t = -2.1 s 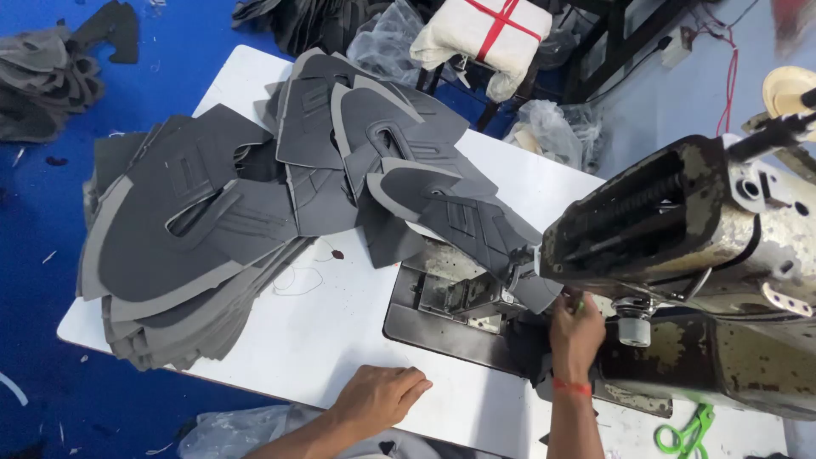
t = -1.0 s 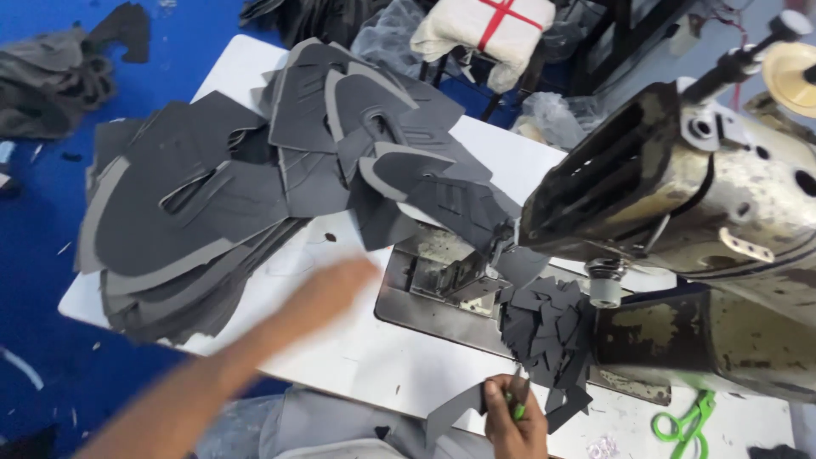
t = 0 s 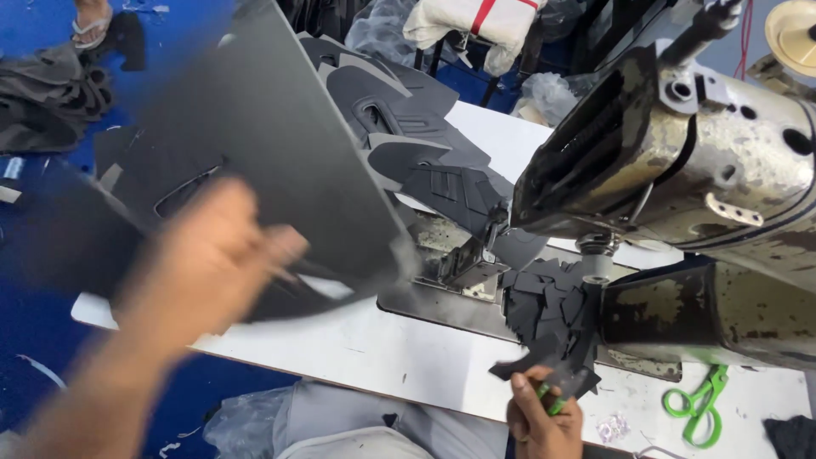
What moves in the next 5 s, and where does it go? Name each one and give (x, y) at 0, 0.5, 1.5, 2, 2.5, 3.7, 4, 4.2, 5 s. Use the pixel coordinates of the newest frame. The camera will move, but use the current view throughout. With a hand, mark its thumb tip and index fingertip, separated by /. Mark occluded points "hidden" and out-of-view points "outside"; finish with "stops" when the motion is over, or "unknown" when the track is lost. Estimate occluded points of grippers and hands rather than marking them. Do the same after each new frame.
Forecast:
green thread snips: (551, 397) (547, 402) (492, 408) (523, 361) (530, 361) (516, 277) (521, 267) (528, 261) (551, 260)
dark grey shoe upper: (261, 191) (439, 347) (435, 341) (443, 344) (446, 341) (440, 276) (448, 267) (453, 265) (462, 239)
small dark fabric strip: (525, 361) (506, 363) (447, 386) hidden hidden hidden hidden hidden hidden
left hand: (292, 239)/(257, 235) (445, 348)/(434, 351) (444, 364)/(422, 360) (440, 361)/(418, 357) (443, 356)/(427, 348) (447, 301)/(430, 304) (451, 283)/(443, 283) (455, 275)/(431, 279) (458, 253)/(453, 246)
right hand: (517, 383)/(521, 375) (504, 388)/(511, 384) (459, 390)/(475, 382) (494, 354)/(508, 334) (498, 348)/(511, 333) (470, 274)/(518, 270) (473, 258)/(523, 255) (476, 251)/(530, 240) (501, 257)/(514, 239)

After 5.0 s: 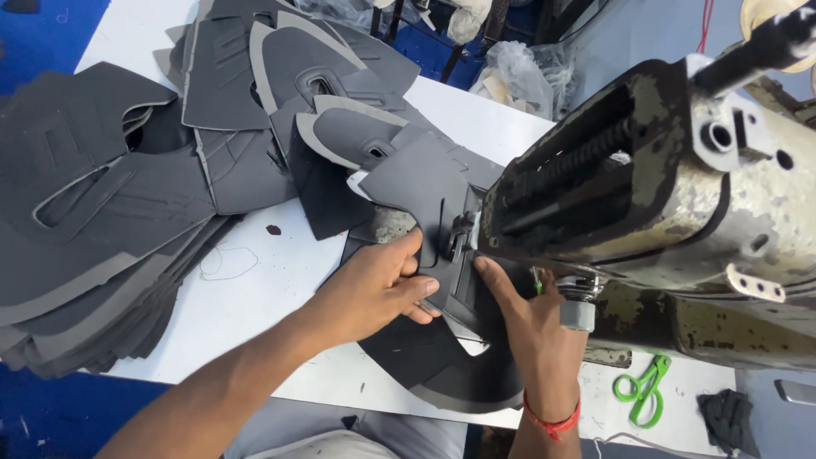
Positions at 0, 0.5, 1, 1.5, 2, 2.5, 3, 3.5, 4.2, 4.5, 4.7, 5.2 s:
green thread snips: (537, 283) hidden hidden hidden hidden (517, 289) (500, 322) (472, 337) (421, 341) (501, 350) (496, 331) (497, 311)
dark grey shoe upper: (440, 274) (453, 251) (449, 242) (452, 234) (460, 233) (425, 237) (433, 231) (433, 231) (433, 231) (420, 240) (409, 251) (402, 242)
dark grey shoe upper: (376, 140) (376, 140) (376, 140) (376, 140) (376, 140) (376, 140) (353, 156) (336, 156) (339, 50) (342, 85) stops
left hand: (435, 281)/(429, 269) (443, 244)/(427, 234) (444, 219)/(428, 219) (439, 218)/(424, 228) (436, 183)/(401, 150) (389, 242)/(360, 240) (293, 192)/(342, 166) (366, 165)/(314, 172) (433, 157)/(383, 92) (415, 243)/(420, 228) (424, 293)/(419, 297) (421, 282)/(416, 273)
right hand: (482, 277)/(497, 256) (515, 242)/(504, 227) (517, 219)/(531, 194) (555, 212)/(558, 186) (614, 229)/(599, 201) (468, 269)/(487, 280) (499, 320)/(479, 325) (445, 326)/(471, 316) (381, 340)/(422, 325) (467, 336)/(487, 311) (468, 324)/(486, 290) (471, 296)/(496, 307)

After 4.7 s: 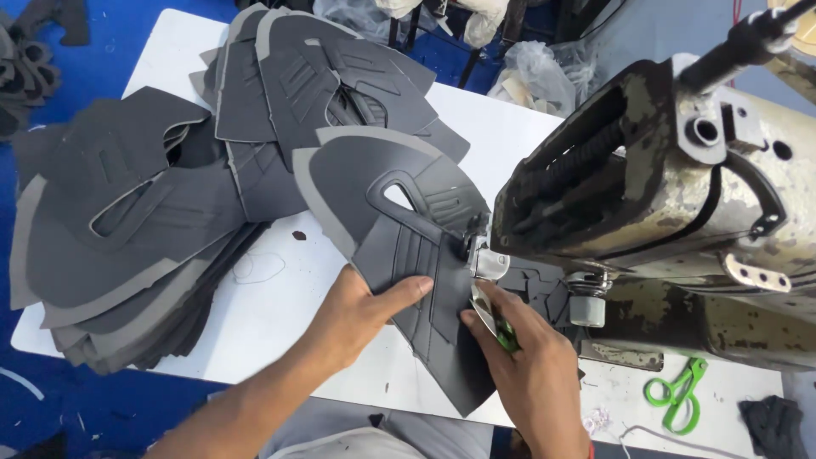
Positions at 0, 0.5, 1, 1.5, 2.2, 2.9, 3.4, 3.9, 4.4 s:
green thread snips: (496, 325) (498, 306) (507, 296) (509, 293) (513, 288) (539, 318) (549, 275) (554, 264) (477, 381)
dark grey shoe upper: (408, 249) (401, 240) (406, 255) (409, 277) (436, 235) (436, 227) (439, 203) (427, 197) (441, 203)
left hand: (425, 290)/(422, 295) (421, 279)/(418, 271) (434, 237)/(418, 182) (443, 277)/(437, 248) (440, 233)/(452, 169) (444, 275)/(443, 214) (447, 236)/(443, 180) (430, 216)/(408, 164) (343, 190)/(332, 191)
right hand: (468, 319)/(485, 285) (472, 292)/(498, 302) (466, 295)/(504, 292) (499, 275)/(502, 254) (472, 273)/(503, 297) (495, 295)/(516, 298) (519, 262)/(521, 243) (533, 256)/(526, 256) (459, 362)/(471, 366)

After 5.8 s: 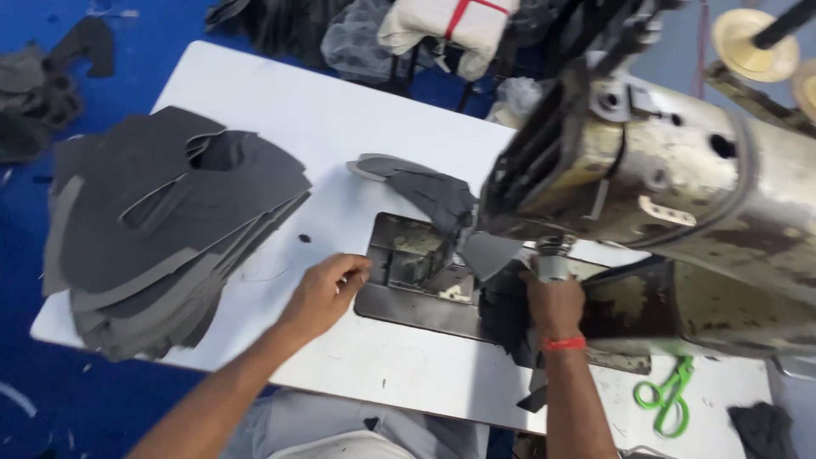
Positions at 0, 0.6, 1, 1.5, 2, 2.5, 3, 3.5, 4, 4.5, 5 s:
green thread snips: hidden (567, 342) (583, 378) (545, 396) (489, 393) (517, 377) (504, 372) (507, 371) (500, 355) (499, 323) (499, 280)
dark grey shoe upper: (159, 204) (148, 208) (197, 188) (423, 349) (414, 348) (421, 344) (422, 347) (424, 348) (422, 342) (418, 323) (425, 286)
small dark fabric strip: hidden (549, 313) (557, 341) (496, 371) (445, 359) hidden hidden hidden hidden hidden hidden
left hand: (364, 277)/(367, 264) (220, 210)/(197, 159) (192, 179)/(168, 151) (421, 360)/(423, 347) (421, 351)/(410, 368) (420, 366)/(406, 362) (416, 368)/(412, 359) (420, 367)/(410, 367) (422, 368)/(417, 357) (426, 351)/(426, 320) (430, 310)/(428, 304)
right hand: (521, 273)/(528, 261) (540, 330)/(540, 329) (549, 356)/(554, 359) (503, 384)/(514, 376) (447, 377)/(467, 360) (497, 352)/(508, 339) (469, 355)/(484, 340) (472, 353)/(487, 340) (464, 340)/(493, 341) (448, 313)/(501, 314) (454, 274)/(500, 274)

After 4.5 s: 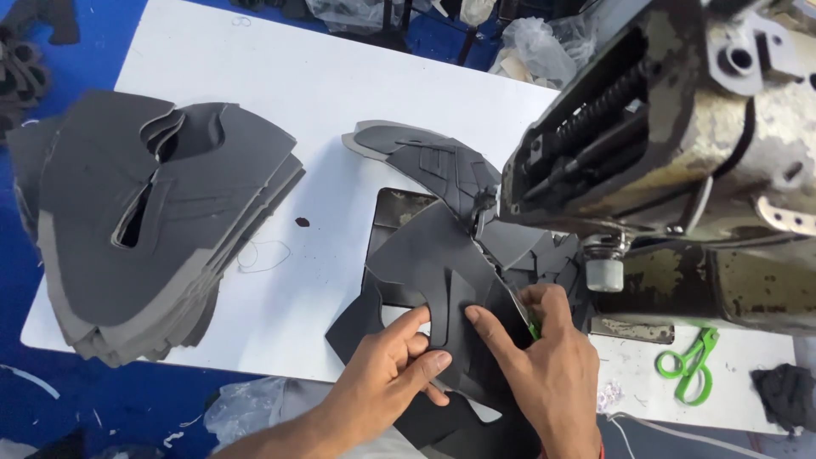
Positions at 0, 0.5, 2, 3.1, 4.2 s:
green thread snips: (527, 319) (527, 271) (561, 241) hidden (527, 253)
dark grey shoe upper: (436, 325) (441, 277) (460, 225) (462, 219) (431, 203)
left hand: (446, 354)/(443, 316) (448, 310)/(445, 299) (458, 237)/(449, 198) (464, 194)/(459, 183) (420, 219)/(361, 240)
right hand: (469, 310)/(527, 306) (474, 266)/(526, 262) (542, 242)/(512, 209) (545, 208)/(529, 185) (482, 237)/(497, 242)

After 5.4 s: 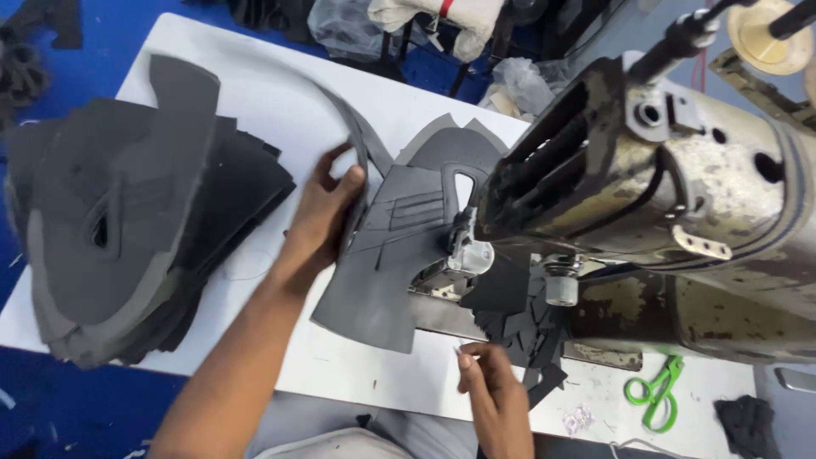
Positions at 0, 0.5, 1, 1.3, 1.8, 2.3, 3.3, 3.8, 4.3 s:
green thread snips: (467, 358) (388, 284) (369, 308) (455, 344) (464, 324) (503, 294) (501, 282) (493, 305) (526, 315)
dark grey shoe upper: (344, 140) (254, 133) (408, 73) (364, 80) hidden hidden hidden hidden hidden
dark grey shoe upper: (414, 229) (414, 229) (414, 229) (404, 230) (409, 232) (398, 242) (409, 235) (428, 238) (427, 221)
left hand: (352, 167)/(370, 172) (338, 185)/(259, 122) (389, 147)/(392, 69) (409, 226)/(411, 211) (399, 266)/(394, 268) (438, 256)/(444, 215) (437, 232)/(447, 232) (405, 287)/(389, 216) (434, 267)/(441, 223)
right hand: (467, 354)/(457, 360) (362, 283)/(400, 268) (337, 309)/(378, 294) (424, 335)/(447, 323) (440, 309)/(468, 291) (465, 295)/(506, 284) (458, 283)/(494, 271) (461, 288)/(491, 310) (488, 295)/(504, 291)

